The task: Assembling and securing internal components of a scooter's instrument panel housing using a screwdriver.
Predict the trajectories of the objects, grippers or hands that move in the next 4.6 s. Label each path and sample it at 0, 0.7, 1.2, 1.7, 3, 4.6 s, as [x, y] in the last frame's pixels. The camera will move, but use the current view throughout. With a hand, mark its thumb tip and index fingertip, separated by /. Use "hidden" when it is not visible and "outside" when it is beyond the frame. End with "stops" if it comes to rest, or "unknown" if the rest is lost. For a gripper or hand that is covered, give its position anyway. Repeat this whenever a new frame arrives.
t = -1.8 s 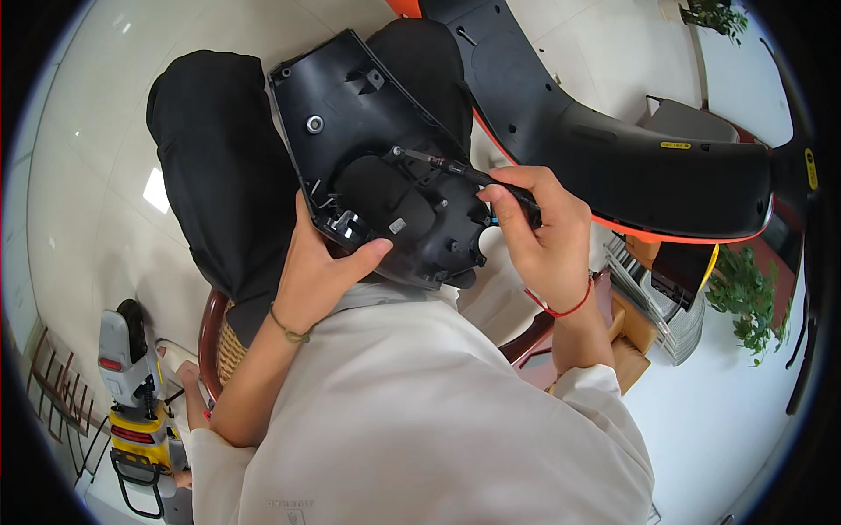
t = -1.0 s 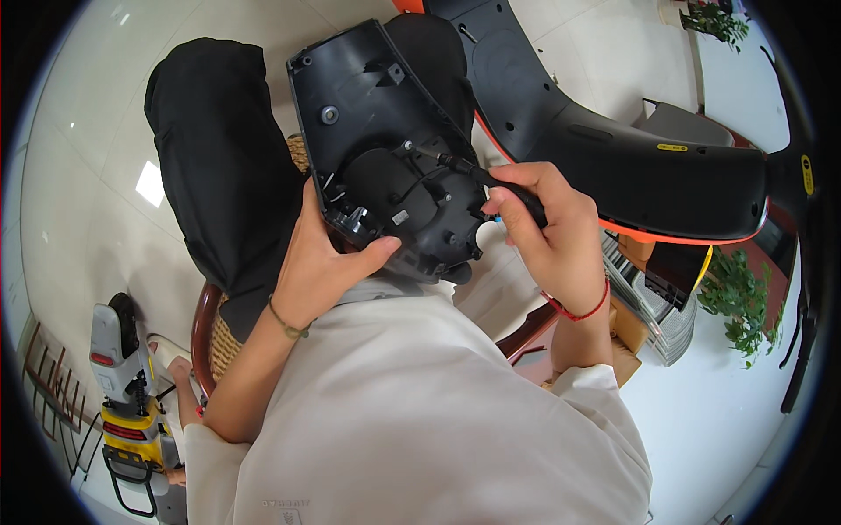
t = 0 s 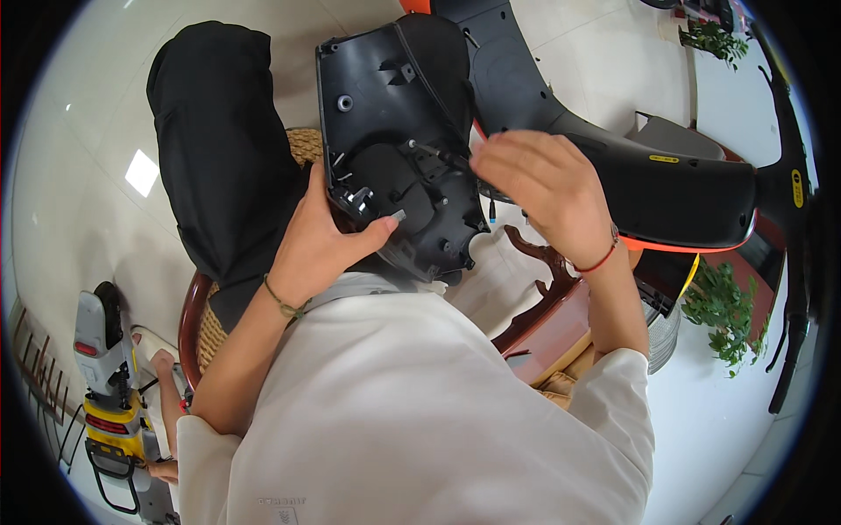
black plastic instrument panel housing: [398, 160] [407, 195] [406, 215] stops
black socket driver with chrome end: [463, 163] [471, 159] [459, 139] [459, 125] [435, 135] [445, 137]
slim screwdriver with black handle and silver shaft: hidden hidden [404, 153] [428, 129] [414, 114] [401, 146]
left hand: [393, 222]/[351, 162] [359, 198]/[340, 189] [424, 167]/[428, 156] [435, 153]/[436, 129] [417, 148]/[409, 127] [414, 166]/[414, 141]
right hand: [517, 186]/[481, 161] [482, 143]/[485, 112] [446, 148]/[405, 113] [449, 135]/[458, 131] [438, 136]/[436, 114] [440, 149]/[432, 125]

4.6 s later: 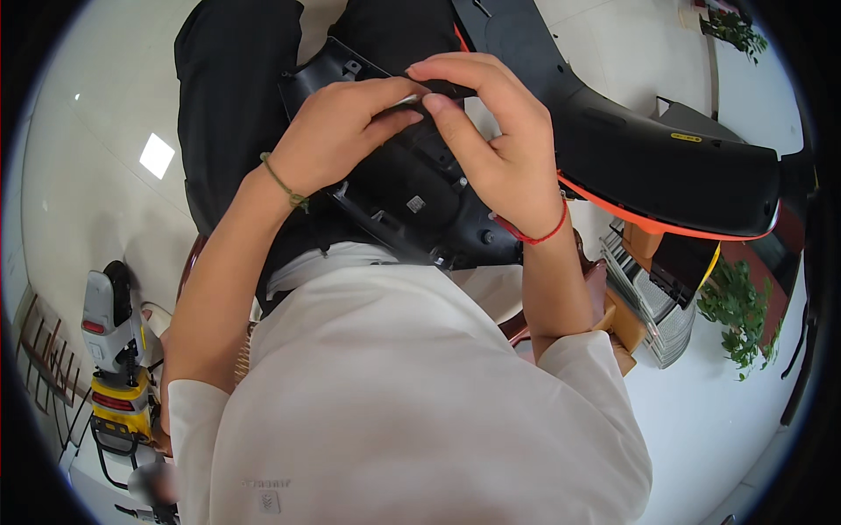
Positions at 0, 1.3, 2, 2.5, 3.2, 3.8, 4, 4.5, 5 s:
black socket driver with chrome end: [447, 89] [440, 93] [447, 84] [451, 76] [433, 90] [458, 85] [410, 87] [448, 89] [465, 110]
slim screwdriver with black handle and silver shaft: [402, 102] [397, 110] [395, 107] [392, 99] [399, 99] [405, 99] [389, 98] [355, 98] [395, 104]
left hand: [416, 124]/[416, 98] [407, 132]/[417, 99] [411, 126]/[408, 105] [407, 127]/[412, 88] [407, 117]/[407, 88] [422, 128]/[427, 88] [422, 117]/[422, 83] [358, 119]/[375, 88] [387, 121]/[389, 107]
right hand: [439, 97]/[428, 70] [428, 113]/[421, 67] [426, 103]/[423, 72] [428, 94]/[433, 69] [417, 116]/[415, 76] [412, 101]/[422, 65] [391, 120]/[403, 67] [444, 106]/[414, 66] [501, 120]/[478, 95]

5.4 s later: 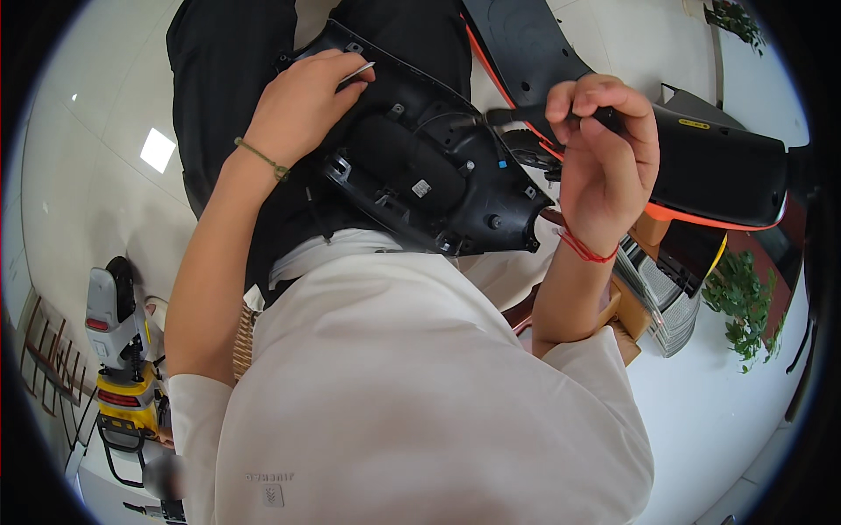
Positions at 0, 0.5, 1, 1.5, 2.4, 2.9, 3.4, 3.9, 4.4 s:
black socket driver with chrome end: [528, 115] [537, 152] [528, 153] [539, 153] [560, 179] [543, 182] [537, 179] [536, 182] [534, 186]
slim screwdriver with black handle and silver shaft: [350, 77] [364, 83] [376, 100] [258, 89] [300, 118] [297, 130] [298, 138] [302, 129] [300, 130]
left hand: [359, 85]/[360, 73] [361, 102]/[360, 92] [365, 109]/[372, 100] [288, 79]/[283, 77] [333, 125]/[329, 114] [334, 132]/[327, 108] [339, 143]/[328, 111] [339, 135]/[333, 108] [337, 132]/[331, 112]
right hand: [590, 130]/[593, 99] [572, 157]/[570, 134] [560, 158]/[557, 133] [563, 159]/[565, 139] [555, 183]/[559, 172] [552, 199]/[555, 174] [561, 199]/[554, 175] [557, 203]/[536, 178] [558, 200]/[552, 172]

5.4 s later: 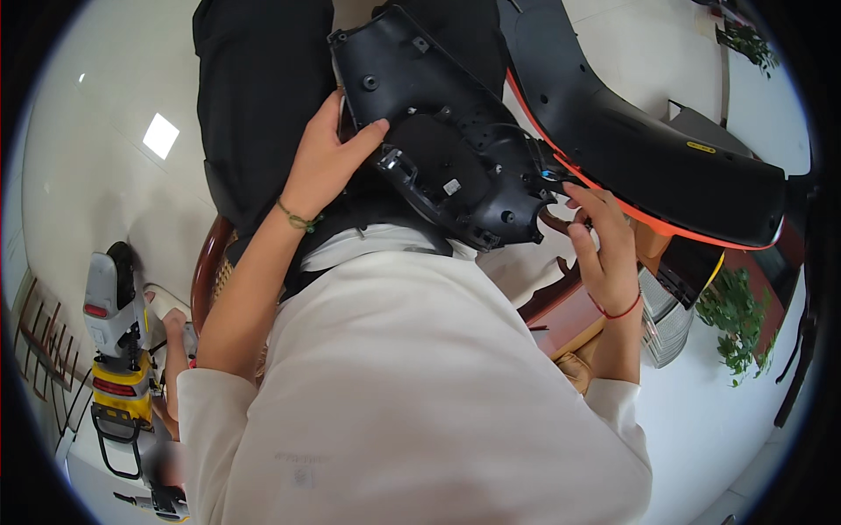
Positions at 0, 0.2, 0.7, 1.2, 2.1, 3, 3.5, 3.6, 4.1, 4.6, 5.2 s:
black socket driver with chrome end: [552, 188] [557, 188] [539, 185] [559, 203] [572, 195] [565, 191] [567, 192] [572, 192] [564, 198] [564, 206] [569, 212]
slim screwdriver with black handle and silver shaft: [342, 118] [341, 122] [444, 90] [547, 180] hidden hidden hidden hidden [554, 184] [555, 191] [556, 200]
left hand: [385, 124]/[373, 93] [385, 124]/[372, 98] [467, 102]/[470, 94] [526, 195]/[526, 184] [543, 193]/[547, 169] [536, 195]/[540, 179] [531, 190]/[534, 177] [538, 188]/[541, 176] [532, 202]/[529, 185] [526, 203]/[538, 184] [531, 203]/[542, 189]
right hand: [582, 226]/[568, 191] [586, 229]/[571, 192] [562, 228]/[547, 197] [574, 220]/[568, 187] [590, 213]/[582, 185] [592, 200]/[576, 187] [576, 201]/[574, 182] [574, 206]/[576, 178] [581, 208]/[575, 187] [579, 204]/[576, 184] [588, 209]/[572, 194]

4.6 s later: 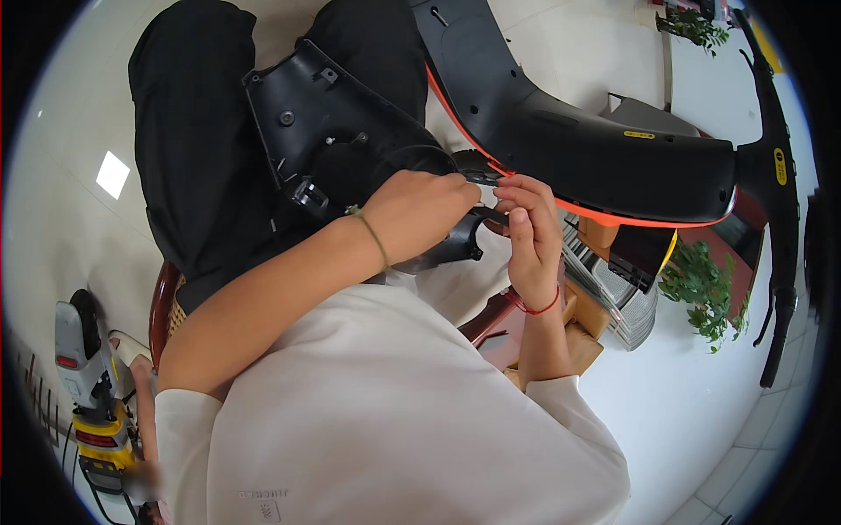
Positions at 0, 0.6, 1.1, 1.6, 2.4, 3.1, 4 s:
black socket driver with chrome end: [491, 215] [497, 220] [495, 218] [503, 206] [499, 207] [497, 207] [500, 200]
slim screwdriver with black handle and silver shaft: [482, 202] [483, 210] hidden hidden hidden hidden [294, 138]
left hand: [454, 217]/[464, 197] [458, 216]/[468, 201] [466, 217]/[471, 204] [459, 204]/[468, 187] [456, 211]/[466, 198] [459, 205]/[471, 187] [318, 139]/[324, 114]
right hand: [506, 211]/[501, 191] [514, 215]/[496, 202] [506, 208]/[505, 188] [487, 218]/[498, 190] [498, 207]/[513, 171] [513, 201]/[507, 184] [506, 203]/[507, 176]

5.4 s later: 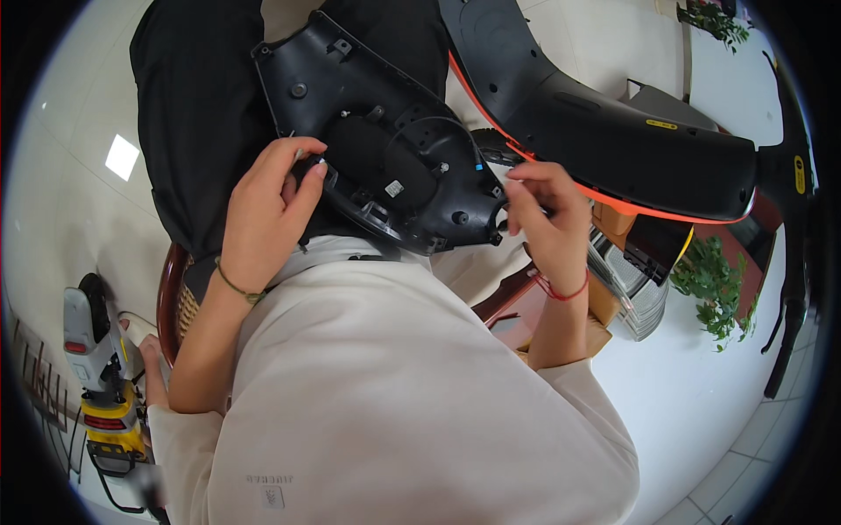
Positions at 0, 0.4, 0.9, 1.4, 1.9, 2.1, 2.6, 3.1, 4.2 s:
black plastic instrument panel housing: [378, 144] [377, 141] [371, 141] [358, 140] [369, 139] [369, 138] [352, 138] [306, 134] [371, 142]
black socket driver with chrome end: [507, 199] hidden hidden hidden [487, 165] [463, 158] [441, 140] [416, 137] [416, 137]
slim screwdriver with black handle and silver shaft: [292, 136] [288, 137] [288, 143] [285, 145] [282, 141] [284, 144] [286, 172] [290, 210] [366, 208]
left hand: [316, 172]/[319, 149] [315, 173]/[315, 151] [318, 178]/[320, 155] [317, 180]/[317, 155] [312, 173]/[313, 155] [315, 176]/[315, 161] [321, 182]/[314, 162] [267, 166]/[322, 168] [279, 143]/[302, 152]
right hand: [513, 195]/[507, 181] [442, 173]/[457, 168] [441, 168]/[448, 162] [369, 123]/[374, 105] [541, 148]/[533, 137] [502, 177]/[501, 165] [471, 186]/[466, 174] [330, 284]/[326, 249] [370, 217]/[372, 196]

